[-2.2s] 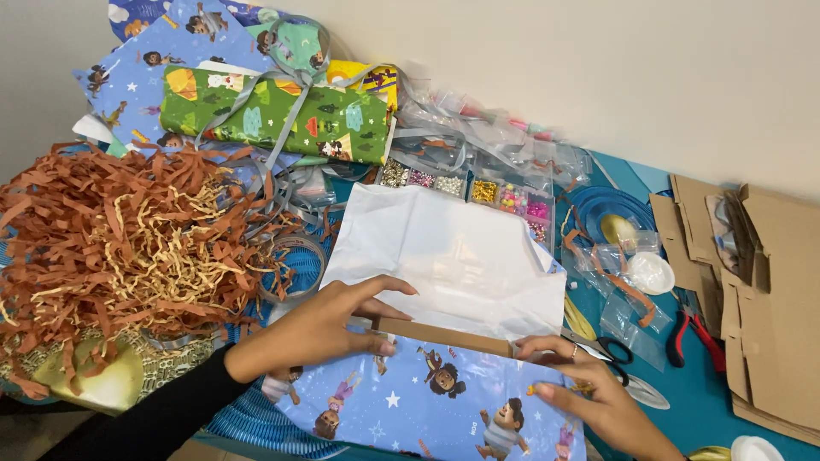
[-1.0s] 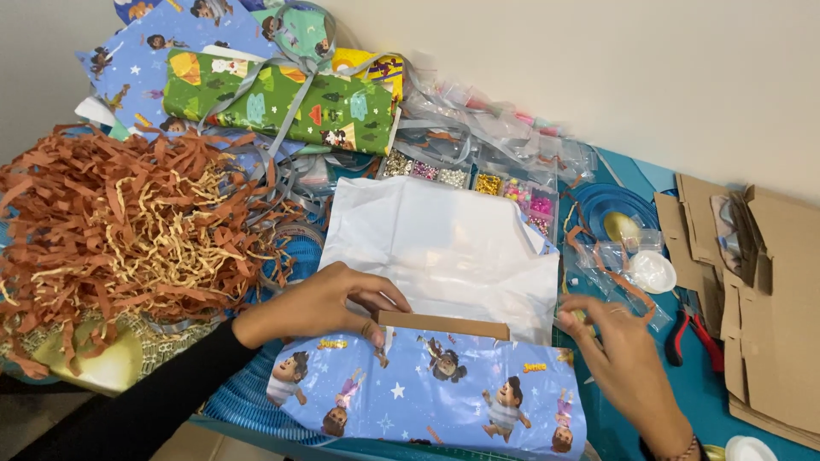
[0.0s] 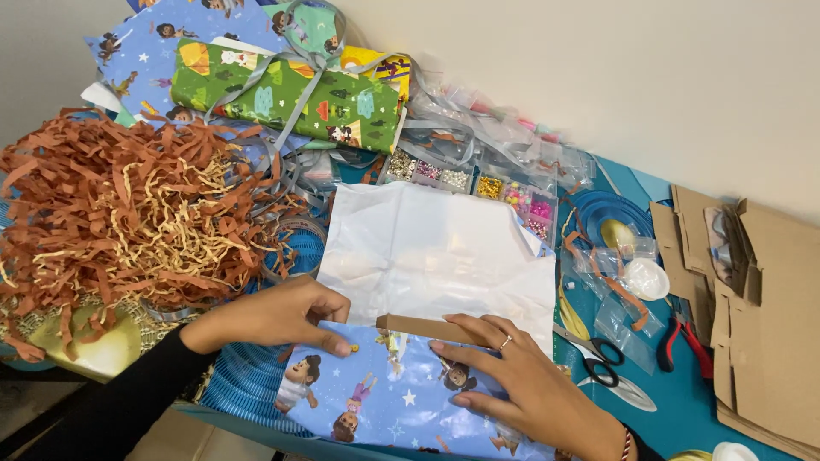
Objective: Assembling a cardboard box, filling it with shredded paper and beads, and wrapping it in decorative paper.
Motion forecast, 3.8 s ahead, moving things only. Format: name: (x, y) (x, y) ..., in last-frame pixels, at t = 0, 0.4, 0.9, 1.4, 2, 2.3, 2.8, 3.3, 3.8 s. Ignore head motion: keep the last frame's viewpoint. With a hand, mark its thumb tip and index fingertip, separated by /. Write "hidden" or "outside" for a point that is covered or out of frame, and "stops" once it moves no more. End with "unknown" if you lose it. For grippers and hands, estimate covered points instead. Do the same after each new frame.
blue cartoon-print wrapping paper sheet with white back and barcode label: (429, 333) (433, 335) (432, 335) (436, 329) (437, 348) (444, 385) stops
left hand: (351, 352)/(321, 340) (402, 342)/(394, 306) (414, 363)/(419, 323) (429, 255)/(422, 232) (474, 240)/(437, 233) (463, 388)/(458, 377) (423, 454)/(446, 419) (419, 450)/(432, 420) (417, 449)/(432, 420)
right hand: (456, 394)/(432, 343) (457, 391)/(443, 322) (458, 393)/(458, 321) (433, 427)/(427, 369) (417, 440)/(422, 373) (427, 441)/(436, 387) (436, 444)/(455, 417) (596, 424)/(585, 394) (567, 445)/(566, 412)

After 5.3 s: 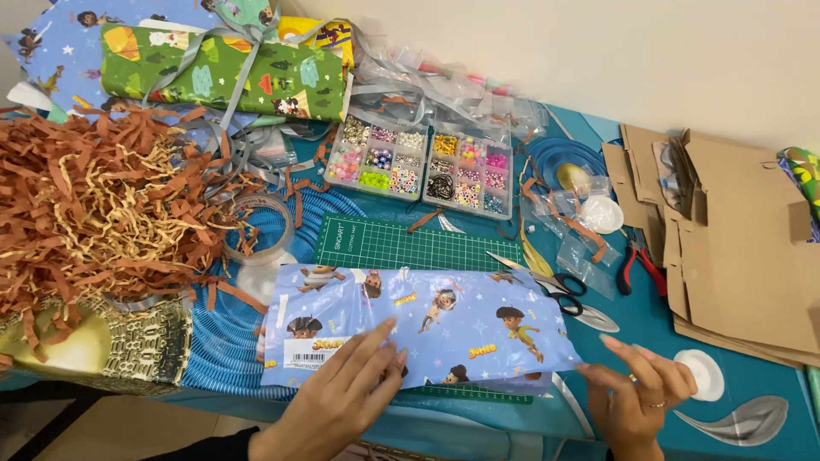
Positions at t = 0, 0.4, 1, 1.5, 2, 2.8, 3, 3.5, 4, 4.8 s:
left hand: (395, 379)/(403, 362) (387, 375)/(402, 354) (396, 375)/(405, 355) (350, 395)/(371, 363) (295, 408)/(311, 377) (275, 380)/(257, 368) (289, 396)/(271, 334) (281, 377)/(256, 374) (297, 398)/(301, 385) (299, 391)/(319, 375)
right hand: (582, 360)/(587, 370) (571, 373)/(615, 403) (570, 399)/(589, 414) (433, 378)/(414, 336) (441, 371)/(386, 357) (443, 367)/(387, 356) (447, 366)/(388, 356) (446, 367)/(389, 356) (444, 365)/(387, 356) (430, 370)/(387, 354)

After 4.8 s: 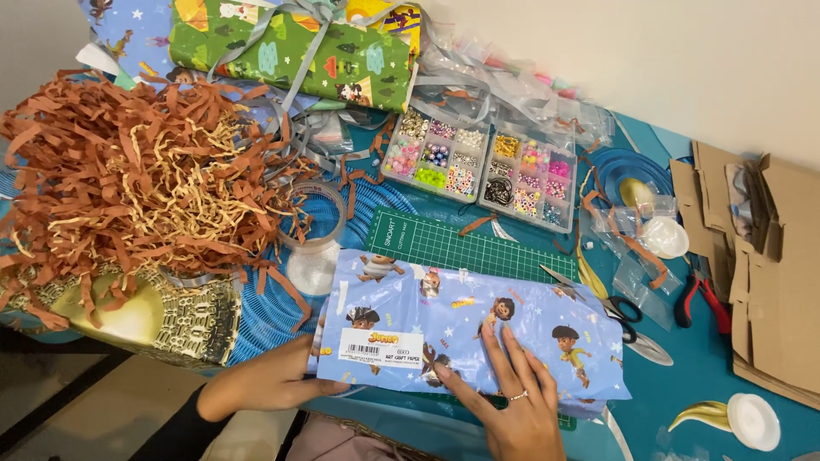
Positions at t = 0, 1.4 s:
left hand: (346, 386)/(364, 370) (439, 400)/(439, 354)
right hand: (482, 384)/(440, 362) (466, 381)/(447, 363)

